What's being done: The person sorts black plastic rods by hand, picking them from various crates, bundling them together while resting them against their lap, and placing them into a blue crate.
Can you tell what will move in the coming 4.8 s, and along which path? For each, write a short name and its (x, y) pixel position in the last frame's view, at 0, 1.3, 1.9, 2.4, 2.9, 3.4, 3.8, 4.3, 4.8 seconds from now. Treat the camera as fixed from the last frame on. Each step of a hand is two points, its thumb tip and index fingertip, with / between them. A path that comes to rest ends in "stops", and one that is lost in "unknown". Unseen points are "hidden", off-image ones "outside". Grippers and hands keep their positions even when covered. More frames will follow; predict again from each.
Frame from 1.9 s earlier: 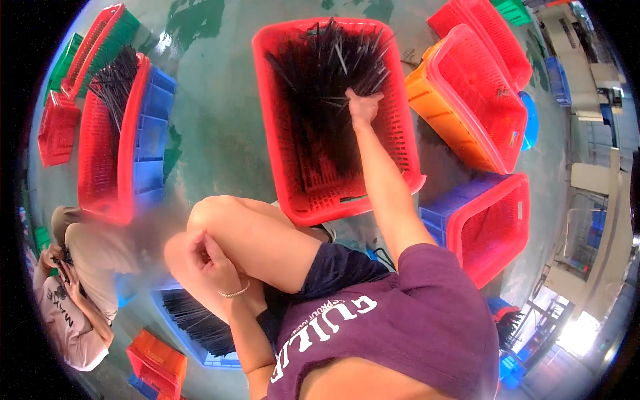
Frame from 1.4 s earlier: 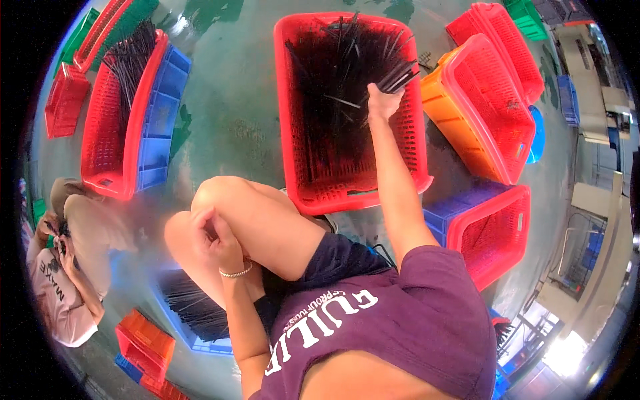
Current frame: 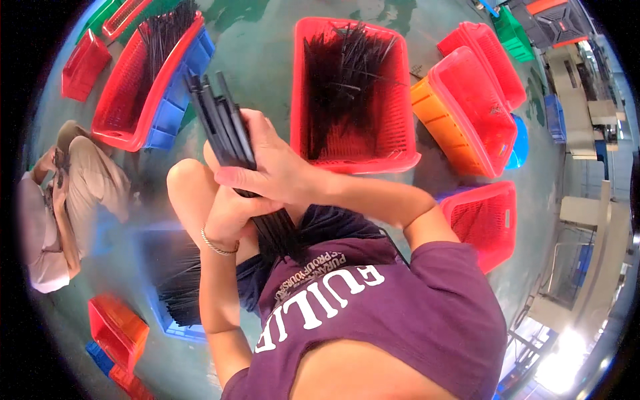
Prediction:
bundle of black plastic rods: (243, 165) (191, 192) (219, 235) (218, 243) (223, 239) (223, 242) (216, 235) stops
left hand: (281, 194)/(271, 153) (222, 190)/(204, 162) (199, 209)/(195, 182) (195, 220)/(192, 203) (200, 214)/(192, 199) (204, 215)/(195, 197) (192, 211)/(185, 187) stops
right hand: (222, 174)/(236, 116) (240, 234)/(216, 178) (225, 187)/(219, 180) (196, 201)/(194, 194) (202, 196)/(200, 188) (201, 185)/(204, 185) (193, 176)/(192, 162) (193, 174)/(195, 166) (201, 172)/(201, 156)

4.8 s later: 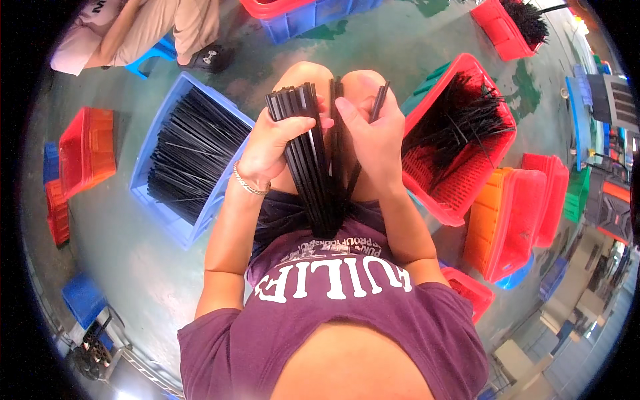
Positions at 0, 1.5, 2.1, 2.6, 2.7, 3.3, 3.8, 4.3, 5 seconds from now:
bundle of black plastic rods: (310, 160) (316, 162) (312, 163) (324, 161) (325, 159) (318, 160) (311, 163) (320, 161) (316, 161)
left hand: (313, 122)/(321, 102) (323, 128)/(320, 101) (321, 124)/(315, 102) (334, 135)/(330, 100) (329, 136)/(325, 99) (321, 130)/(317, 107) (313, 127)/(313, 109) (318, 131)/(318, 113) (315, 126)/(311, 111)
right hand: (345, 102)/(354, 89) (321, 114)/(327, 105) (334, 112)/(333, 115) (325, 112)/(330, 107) (332, 109)/(332, 108) (340, 102)/(334, 109) (360, 112)/(357, 110) (335, 113)/(336, 103) (359, 108)/(357, 100)

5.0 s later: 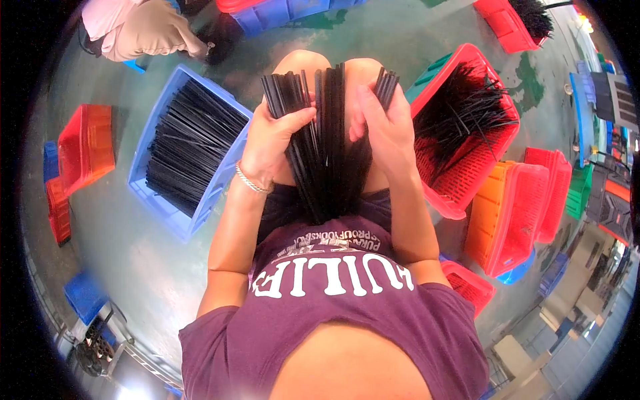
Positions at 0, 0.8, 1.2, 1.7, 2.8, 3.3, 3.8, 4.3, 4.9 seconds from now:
bundle of black plastic rods: (312, 146) (312, 147) (322, 152) (321, 147) (327, 150) (314, 150) (319, 148) (328, 148) (334, 149)
left hand: (312, 110)/(307, 95) (319, 112)/(312, 98) (328, 120)/(323, 100) (324, 118)/(320, 101) (328, 122)/(314, 90) (312, 113)/(307, 94) (310, 113)/(306, 95) (323, 119)/(318, 99) (333, 125)/(327, 98)
right hand: (357, 90)/(356, 82) (399, 93)/(390, 98) (334, 102)/(335, 101) (353, 101)/(352, 100) (321, 103)/(327, 97) (394, 96)/(387, 99) (362, 101)/(362, 102) (326, 95)/(332, 93) (328, 98)/(334, 88)

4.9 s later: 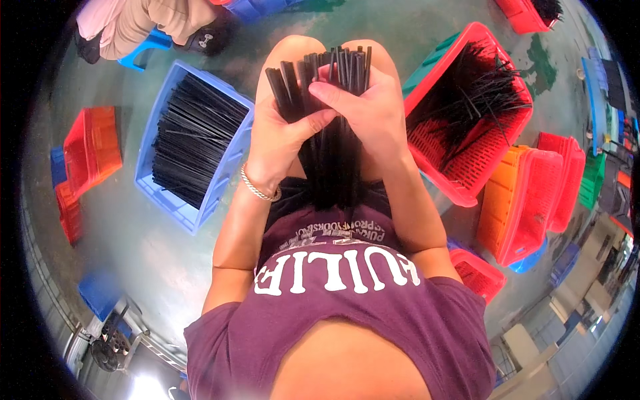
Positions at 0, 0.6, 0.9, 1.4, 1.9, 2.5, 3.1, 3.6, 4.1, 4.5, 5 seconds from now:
bundle of black plastic rods: (329, 138) (323, 132) (325, 132) (331, 131) (333, 132) (338, 133) (392, 166) (330, 123) (184, 147) (225, 124) (125, 159)
left hand: (327, 112)/(320, 83) (316, 103)/(315, 85) (312, 97)/(316, 87) (306, 91)/(324, 89) (304, 95)/(313, 80) (309, 99)/(329, 93) (348, 123)/(325, 97) (343, 127)/(327, 97) (237, 141)/(246, 92) (221, 149)/(236, 92) (144, 148)/(135, 152)
right hand: (319, 84)/(326, 73) (330, 89)/(336, 86) (320, 85)/(325, 73) (322, 82)/(336, 61) (316, 81)/(322, 69) (320, 84)/(331, 73) (439, 121)/(434, 126) (540, 123)/(527, 141) outside/(548, 339) (266, 211)/(259, 208) (292, 135)/(253, 126)

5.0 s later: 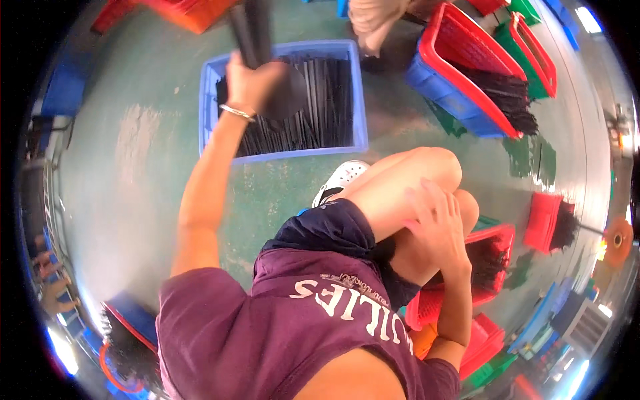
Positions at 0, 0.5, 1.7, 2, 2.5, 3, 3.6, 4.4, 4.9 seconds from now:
bundle of black plastic rods: hidden hidden (471, 268) (473, 262) (474, 269) (508, 312) (474, 245) (438, 252) (435, 238)
left hand: (282, 69)/(269, 57) (232, 102)/(207, 116) (439, 179)/(447, 178) (440, 181)/(448, 180) (445, 183)/(450, 184) (454, 188)/(460, 187) (455, 283)/(472, 244) (457, 260)/(459, 252) (456, 238)/(466, 222)
right hand: (413, 220)/(409, 194) (428, 267)/(441, 252) (466, 261)/(466, 279) (465, 257)/(467, 269) (469, 264)/(470, 277) (519, 304)/(521, 312) (473, 246)/(480, 232) (483, 211)/(456, 201) (502, 214)/(501, 187)

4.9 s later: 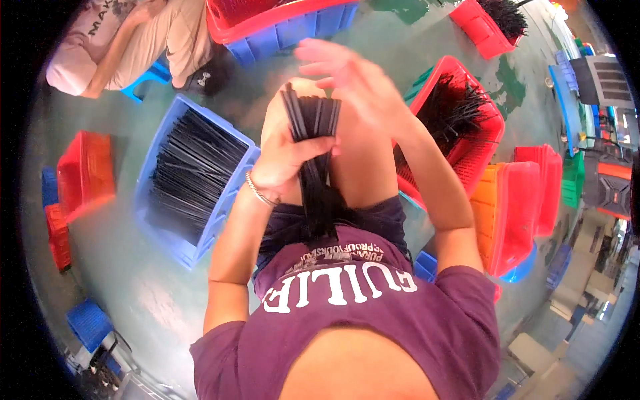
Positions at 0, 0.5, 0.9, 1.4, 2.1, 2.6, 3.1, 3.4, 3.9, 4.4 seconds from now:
bundle of black plastic rods: (315, 165) (301, 161) (302, 165) (304, 164) (297, 164) (305, 165) (310, 165) (305, 163) stops
left hand: (335, 142)/(330, 119) (320, 130)/(317, 112) (321, 135)/(313, 116) (316, 137)/(317, 117) (325, 133)/(311, 117) (332, 122)/(318, 102) (317, 108)/(324, 105) (318, 130)/(317, 114) (312, 132)/(306, 116) (314, 133)/(309, 119)
right hand: (320, 81)/(304, 62) (344, 91)/(340, 100) (317, 118)/(316, 111) (316, 116)/(317, 112) (382, 97)/(374, 104) (325, 137)/(331, 132) (323, 138)/(333, 132) (352, 119)/(348, 127) (341, 128)/(342, 131) (340, 114)/(337, 121)

